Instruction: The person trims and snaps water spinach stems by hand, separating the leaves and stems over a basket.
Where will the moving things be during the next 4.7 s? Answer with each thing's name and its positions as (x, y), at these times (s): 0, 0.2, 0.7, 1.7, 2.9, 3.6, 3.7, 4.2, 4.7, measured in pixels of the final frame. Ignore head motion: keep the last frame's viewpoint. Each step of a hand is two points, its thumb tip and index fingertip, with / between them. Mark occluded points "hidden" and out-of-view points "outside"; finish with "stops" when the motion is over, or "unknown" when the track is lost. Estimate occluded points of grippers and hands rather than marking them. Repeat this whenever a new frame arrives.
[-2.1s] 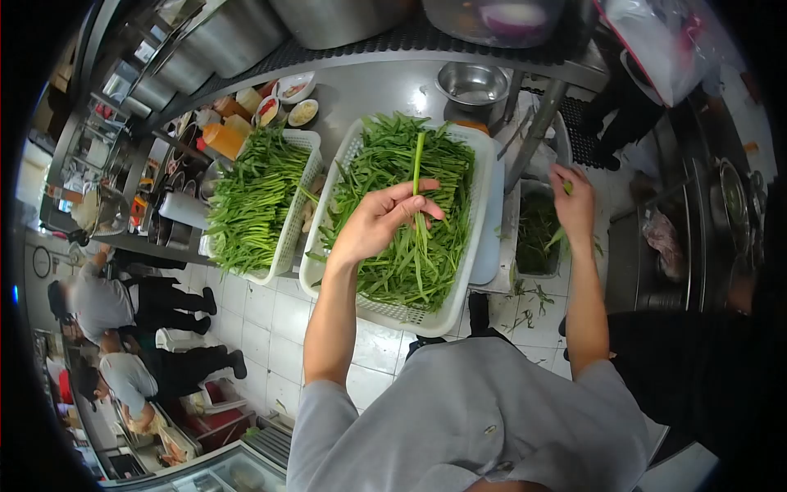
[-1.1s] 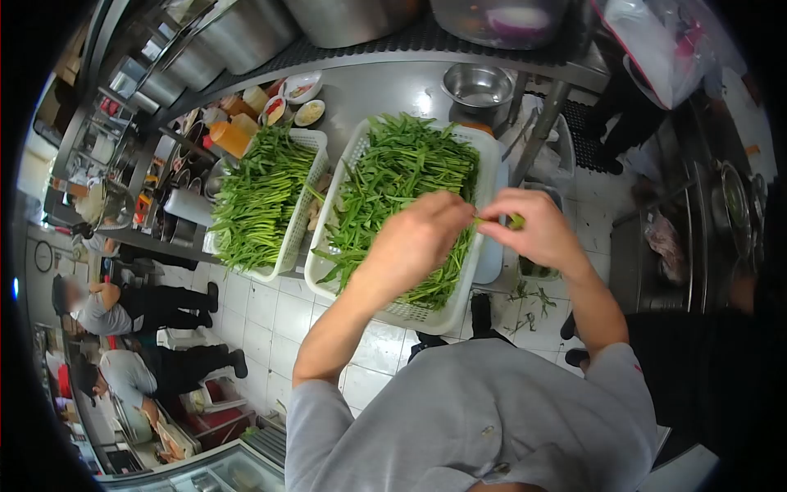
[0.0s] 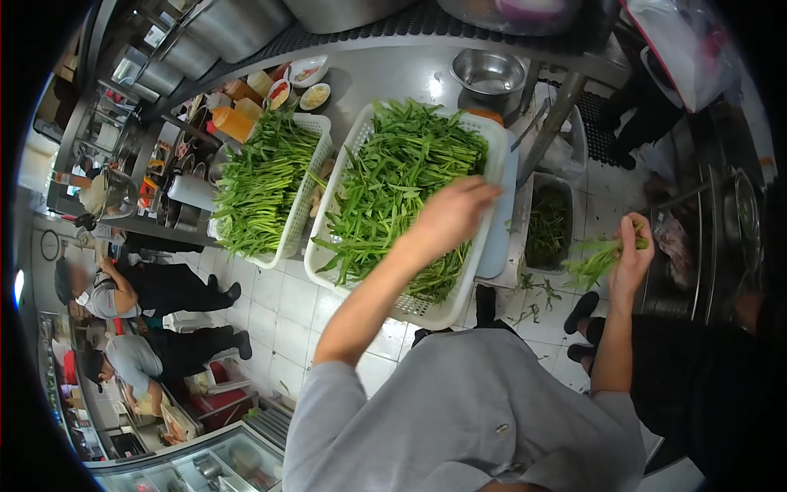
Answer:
bunch of water spinach: (600, 256) (573, 236) (489, 210) (563, 252) (560, 238) (506, 211) (510, 211) (412, 199) (480, 221)
water spinach stem: hidden hidden (345, 171) (540, 206) hidden hidden hidden hidden hidden
water spinach stem: hidden hidden hidden hidden hidden (388, 130) (343, 131) (344, 165) hidden
left hand: (490, 209)/(497, 196) (426, 223)/(436, 213) (278, 151)/(287, 139) (515, 187)/(514, 184) (420, 210)/(425, 203) (381, 141)/(378, 131) (344, 128)/(345, 116) (334, 164)/(339, 146) (386, 231)/(387, 212)
right hand: (627, 219)/(622, 215) (627, 180)/(605, 166) (482, 142)/(463, 138) (541, 215)/(541, 215) (633, 188)/(611, 177) (514, 166)/(511, 162) (524, 153)/(510, 150) (340, 187)/(348, 156) (419, 227)/(422, 215)

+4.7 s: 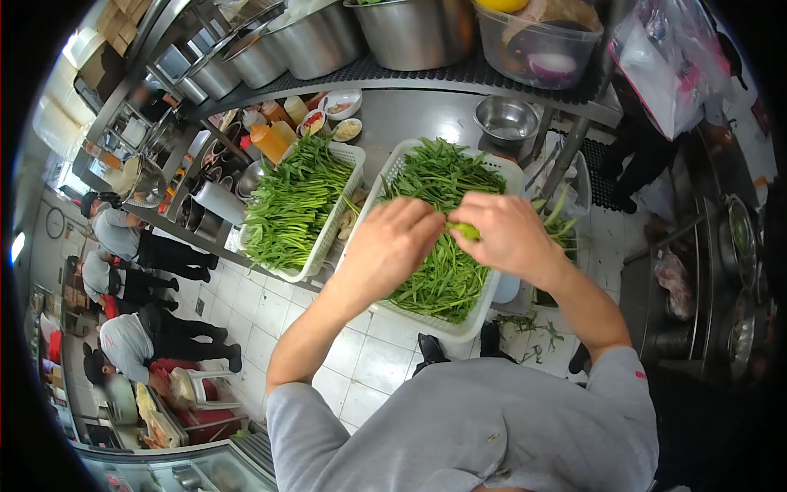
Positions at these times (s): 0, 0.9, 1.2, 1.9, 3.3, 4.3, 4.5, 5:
bunch of water spinach: (510, 231) (612, 294) (585, 251) (510, 239) (563, 295) (590, 273) (578, 243) (542, 237)
left hand: (434, 236)/(437, 220) (560, 232)/(563, 215) (459, 186)/(463, 177) (393, 160)/(394, 143) (524, 293)/(522, 282) (528, 224)/(531, 206) (454, 200)/(458, 193) (448, 189)/(445, 179)
right hand: (461, 235)/(463, 226) (640, 264)/(635, 261) (651, 211)/(638, 198) (520, 191)/(517, 187) (538, 294)/(540, 285) (617, 232)/(612, 228) (646, 206)/(632, 198) (583, 193)/(564, 189)

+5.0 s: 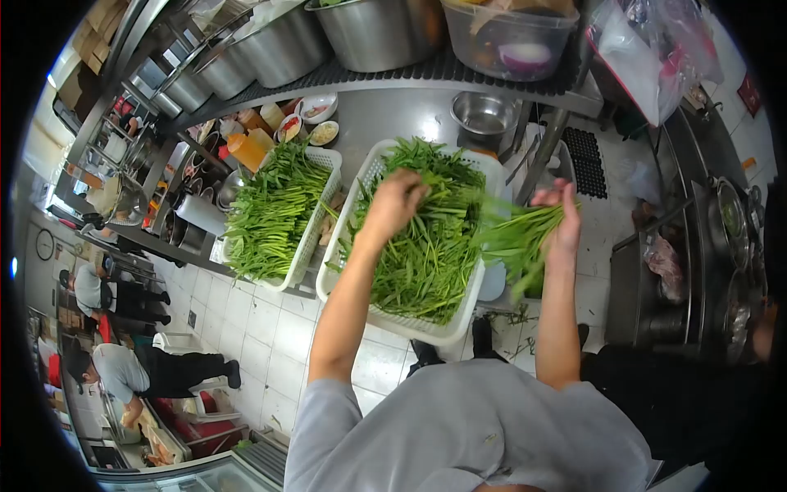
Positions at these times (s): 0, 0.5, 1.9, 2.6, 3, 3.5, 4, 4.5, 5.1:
bunch of water spinach: (524, 234) (490, 236) (508, 250) (598, 289) (605, 288) (589, 280) (504, 240) (505, 240) (531, 268)
water spinach stem: (430, 194) (397, 213) (471, 233) hidden hidden hidden hidden hidden hidden
water spinach stem: hidden hidden hidden hidden hidden hidden (379, 157) (412, 191) (481, 237)
left hand: (424, 189)/(421, 179) (386, 181)/(392, 178) (458, 209)/(464, 205) (557, 272)/(566, 262) (579, 279)/(577, 271) (470, 208)/(474, 199) (340, 137)/(340, 128) (352, 161)/(353, 155) (469, 236)/(473, 219)
right hand: (565, 187)/(545, 184) (476, 186)/(469, 182) (472, 197)/(470, 200) (573, 274)/(576, 266) (584, 283)/(587, 275) (620, 242)/(611, 239) (544, 185)/(525, 191) (497, 186)/(493, 180) (490, 251)/(496, 243)

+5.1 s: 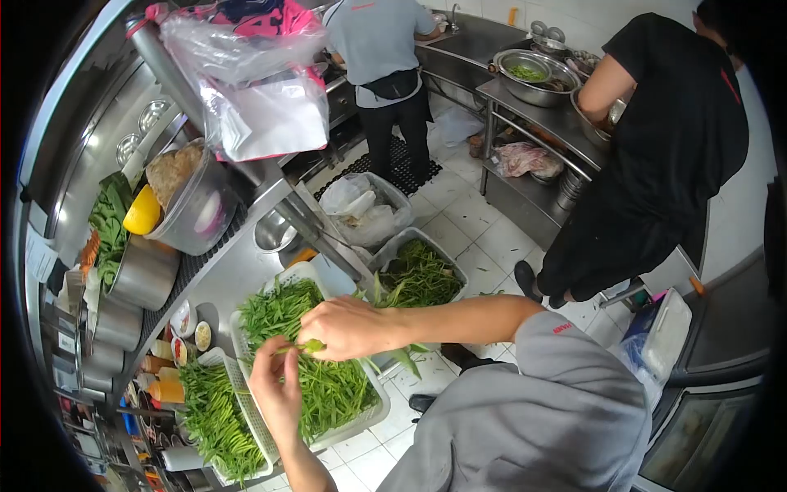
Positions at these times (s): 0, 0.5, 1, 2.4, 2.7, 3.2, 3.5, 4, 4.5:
bunch of water spinach: (357, 330) (442, 305) (406, 305) (293, 358) (340, 348) (432, 284) (399, 293) (333, 323) (310, 358)
water spinach stem: hidden hidden hidden hidden hidden hidden hidden (237, 350) (237, 381)
left hand: (293, 355)/(285, 343) (404, 317)/(401, 312) (306, 321)/(302, 312) (252, 383)/(252, 375) (320, 380)/(313, 373) (356, 288)/(354, 280) (290, 343)/(279, 349) (232, 357)/(233, 353) (215, 373)/(219, 366)
right hand: (315, 351)/(315, 341) (422, 323)/(416, 320) (424, 229)/(405, 239) (269, 373)/(261, 363) (325, 371)/(324, 363) (421, 249)/(420, 245) (398, 220)/(384, 227) (306, 291)/(307, 287) (267, 349)/(264, 341)

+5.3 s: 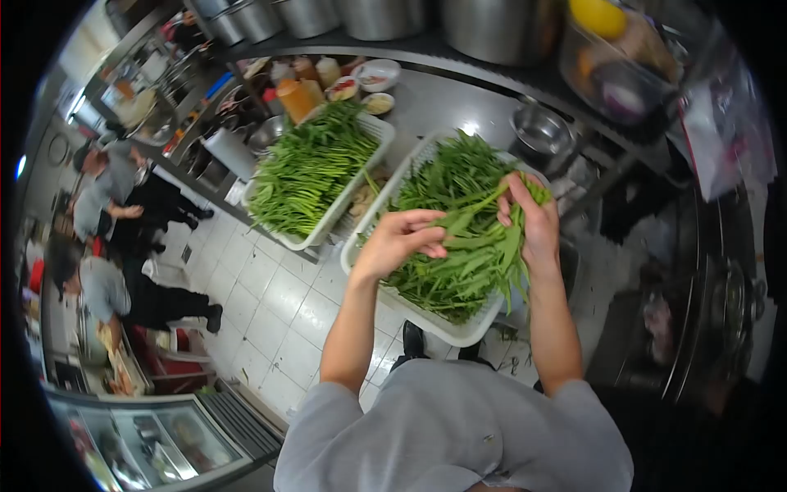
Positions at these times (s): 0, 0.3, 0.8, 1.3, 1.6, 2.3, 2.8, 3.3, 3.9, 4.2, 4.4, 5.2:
bunch of water spinach: (498, 240) (509, 244) (545, 262) (595, 314) (580, 290) (578, 286) (546, 276) (569, 284) (546, 277) (604, 300) (594, 311) (558, 257)
water spinach stem: (470, 212) (494, 211) (527, 229) hidden hidden hidden hidden hidden hidden hidden hidden hidden
left hand: (438, 231)/(443, 217) (418, 234)/(425, 227) (461, 216)/(470, 206) (457, 239)/(451, 233) (470, 222)/(467, 214) (468, 214)/(467, 212) (487, 221)/(484, 217) (454, 237)/(449, 228) (475, 229)/(480, 236) (469, 257)/(475, 246) (460, 233)/(461, 223) (452, 187)/(460, 178)
right hand: (513, 177)/(507, 180) (536, 180)/(528, 184) (570, 208)/(566, 204) (612, 279)/(615, 275) (566, 263)/(571, 250) (584, 252)/(584, 243) (543, 227)/(540, 233) (594, 240)/(589, 233) (544, 229)/(536, 226) (606, 255)/(610, 249) (607, 272)/(611, 266) (528, 214)/(529, 204)

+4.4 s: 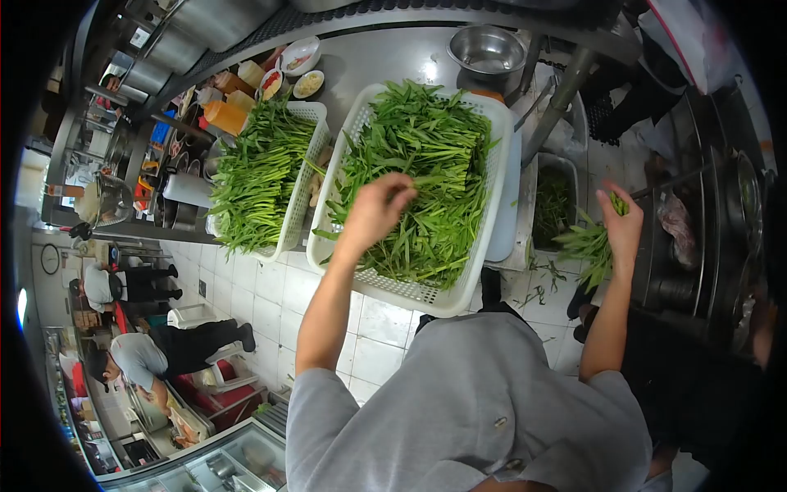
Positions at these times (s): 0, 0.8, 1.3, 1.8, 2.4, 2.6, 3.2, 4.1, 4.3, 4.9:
bunch of water spinach: (595, 241) (517, 205) (483, 202) (530, 192) (545, 207) (527, 199) (485, 189) (481, 203) (480, 203) (588, 209)
water spinach stem: (424, 182) (407, 201) (452, 177) hidden hidden hidden hidden hidden hidden hidden
water spinach stem: hidden hidden hidden hidden (422, 160) (380, 149) (403, 176) (419, 175) hidden hidden
left hand: (412, 196)/(411, 184) (367, 159)/(377, 144) (402, 159)/(407, 136) (417, 209)/(421, 199) (411, 170)/(409, 155) (384, 148)/(375, 127) (367, 162)/(360, 140) (404, 184)/(404, 165) (407, 186)/(408, 170) (544, 140)/(545, 133)
right hand: (601, 193)/(605, 184) (460, 164)/(461, 149) (468, 140)/(459, 131) (557, 131)/(547, 125) (564, 145)/(558, 141) (508, 145)/(506, 136) (447, 118)/(439, 118) (425, 179)/(429, 165) (427, 182)/(428, 172) (631, 157)/(622, 153)

